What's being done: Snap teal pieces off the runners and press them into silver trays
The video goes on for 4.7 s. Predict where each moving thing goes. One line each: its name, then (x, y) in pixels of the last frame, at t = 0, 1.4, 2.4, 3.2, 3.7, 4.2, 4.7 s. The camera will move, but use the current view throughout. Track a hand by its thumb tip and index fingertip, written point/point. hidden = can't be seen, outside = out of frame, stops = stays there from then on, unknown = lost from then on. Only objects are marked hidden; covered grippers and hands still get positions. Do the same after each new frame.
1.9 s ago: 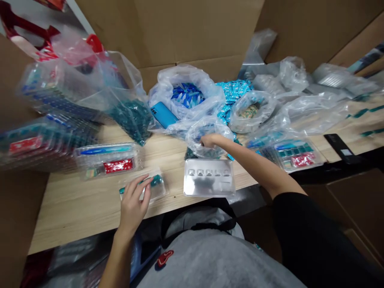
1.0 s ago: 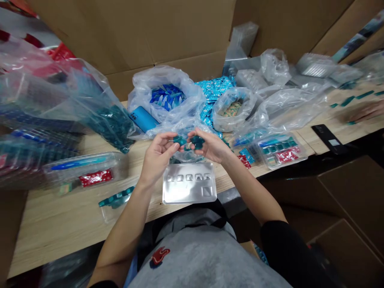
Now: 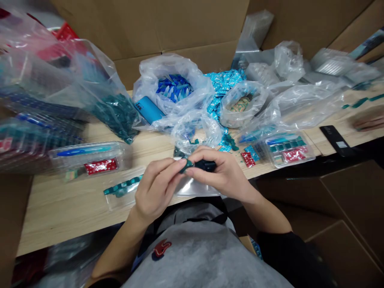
handful of teal pieces: (205, 166) (209, 167) (211, 166) (219, 171) (221, 171) (229, 166) (228, 165)
small teal piece: (187, 165) (176, 172) hidden hidden hidden hidden hidden
small teal piece: hidden hidden hidden (205, 171) (190, 170) (192, 172) (195, 171)
left hand: (181, 170)/(187, 156) (181, 171)/(184, 159) (186, 166)/(192, 161) (199, 174)/(205, 166) (188, 174)/(192, 170) (190, 174)/(193, 170) (191, 173)/(198, 169)
right hand: (185, 171)/(186, 172) (190, 173)/(189, 162) (207, 173)/(199, 154) (206, 168)/(203, 170) (208, 168)/(203, 167) (216, 163)/(211, 160) (217, 164)/(211, 158)

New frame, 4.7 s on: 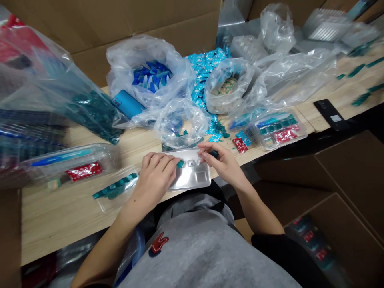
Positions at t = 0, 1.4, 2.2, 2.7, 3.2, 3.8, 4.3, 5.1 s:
handful of teal pieces: (214, 154) (203, 155) (211, 154) (224, 150) hidden hidden hidden hidden
small teal piece: hidden hidden hidden hidden (209, 157) (200, 157) (197, 148) (195, 155)
left hand: (177, 167)/(183, 161) (194, 162)/(199, 153) (190, 165)/(192, 159) (195, 169)/(197, 160) (204, 164)/(212, 151) (197, 162)/(197, 157) (194, 156)/(195, 153) (191, 161)/(195, 151)
right hand: (201, 154)/(195, 149) (197, 160)/(189, 145) (203, 158)/(198, 153) (214, 152)/(208, 144) (208, 162)/(193, 159) (202, 164)/(202, 156) (198, 161)/(198, 153) (207, 155)/(208, 149)

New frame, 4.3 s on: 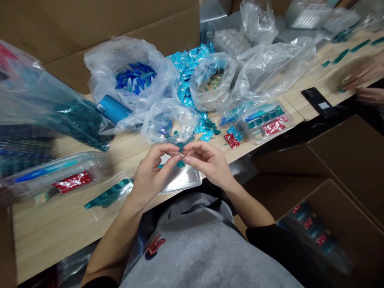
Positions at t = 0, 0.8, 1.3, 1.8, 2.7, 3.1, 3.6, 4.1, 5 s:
silver tray with slots: (178, 175) (178, 175) (178, 175) (178, 175) (178, 175) (172, 171) (167, 171) (148, 181) (173, 171)
small teal piece: hidden hidden (150, 170) (150, 170) (149, 171) (148, 172) (129, 174) (90, 185) hidden
small teal piece: hidden hidden hidden hidden hidden (160, 168) (153, 166) (128, 171) hidden
small teal piece: (162, 168) (162, 168) hidden hidden hidden (170, 166) (161, 163) (135, 168) hidden
small teal piece: hidden hidden hidden hidden hidden (180, 164) (174, 159) (150, 164) hidden
small teal piece: (181, 147) (181, 155) (190, 162) (189, 166) (188, 161) (191, 162) (184, 156) (163, 161) (134, 141)
left hand: (179, 156)/(179, 152) (178, 161)/(180, 150) (190, 167)/(193, 160) (191, 172)/(193, 162) (183, 163)/(182, 159) (172, 186)/(172, 192) (164, 188)/(170, 190) (143, 197)/(145, 197) (135, 145)/(139, 143)
right hand: (181, 160)/(182, 152) (191, 154)/(193, 148) (195, 162)/(192, 165) (190, 165)/(192, 168) (190, 161)/(185, 160) (197, 157)/(192, 153) (197, 160)/(193, 146) (166, 179)/(173, 168) (196, 149)/(194, 140)

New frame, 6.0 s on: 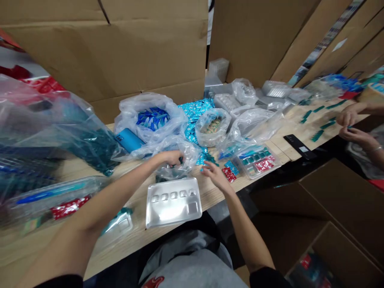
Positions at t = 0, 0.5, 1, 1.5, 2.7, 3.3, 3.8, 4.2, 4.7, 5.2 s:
handful of teal pieces: hidden (175, 151) (179, 151) (179, 154) (170, 161) (156, 185) (168, 186) (165, 189) (183, 185) (195, 183)
small teal piece: hidden hidden hidden hidden (136, 152) (134, 181) (146, 182) (140, 188) (134, 193) (153, 194)
right hand: (201, 168)/(201, 161) (182, 140)/(170, 144) (177, 137)/(172, 140) (174, 140)/(171, 143) (164, 150)/(161, 149) (141, 181)/(146, 180) (152, 187)/(151, 186) (144, 195)/(145, 193) (171, 183)/(167, 178) (191, 173)/(189, 174)

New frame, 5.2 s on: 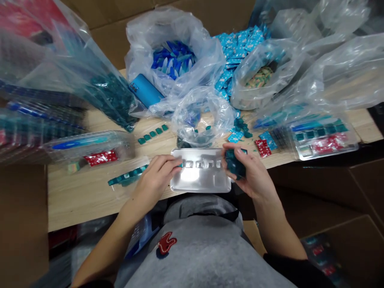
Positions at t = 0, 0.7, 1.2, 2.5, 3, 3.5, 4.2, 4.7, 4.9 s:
silver tray with slots: (200, 170) (200, 170) (200, 170) (200, 170) (202, 182) (203, 181) (204, 175) (204, 178) (204, 178)
handful of teal pieces: (235, 162) (212, 162) (214, 165) (234, 168) (241, 190) (247, 192) (239, 179) (231, 193) (230, 192)
small teal piece: hidden (197, 160) (188, 162) (195, 173) (180, 177) (186, 168) (190, 167) stops
left hand: (179, 170)/(183, 164) (194, 165)/(200, 151) (182, 166)/(188, 153) (191, 179)/(197, 176) (178, 179)/(180, 172) (186, 172)/(190, 166) (190, 171)/(193, 162) (211, 182)/(220, 174) (204, 181)/(218, 176)
right hand: (233, 149)/(226, 148) (202, 158)/(200, 145) (196, 167)/(195, 156) (222, 164)/(220, 155) (231, 185)/(228, 172) (235, 187)/(233, 175) (228, 175)/(224, 163) (219, 187)/(213, 176) (214, 188)/(210, 177)

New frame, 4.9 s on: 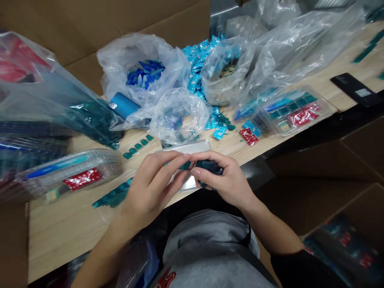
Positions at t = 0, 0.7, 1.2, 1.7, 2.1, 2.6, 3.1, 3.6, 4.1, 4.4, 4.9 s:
handful of teal pieces: (208, 171) (245, 162) (228, 164) (212, 160) (228, 161) (218, 160) (215, 165) (212, 164) (208, 167) (209, 169) (217, 165)
small teal piece: hidden hidden (210, 151) (180, 142) (181, 158) (183, 159) (183, 159) hidden hidden hidden hidden
small teal piece: hidden hidden hidden hidden hidden hidden hidden (196, 157) (189, 161) (189, 161) (196, 164)
left hand: (182, 168)/(191, 158) (222, 120)/(228, 117) (204, 155)/(214, 146) (179, 151)/(179, 142) (180, 164)/(182, 162) (184, 162)/(195, 151) (201, 159)/(207, 148) (198, 162)/(206, 149) (189, 162)/(193, 147) (185, 163)/(190, 157) (188, 165)/(195, 164)
right hand: (189, 170)/(186, 161) (242, 149)/(232, 147) (212, 156)/(199, 154) (195, 153)/(190, 148) (214, 150)/(209, 147) (215, 129)/(203, 145) (200, 150)/(191, 156) (201, 148)/(193, 152) (187, 161)/(188, 158) (191, 166)/(184, 157) (196, 161)/(190, 160)

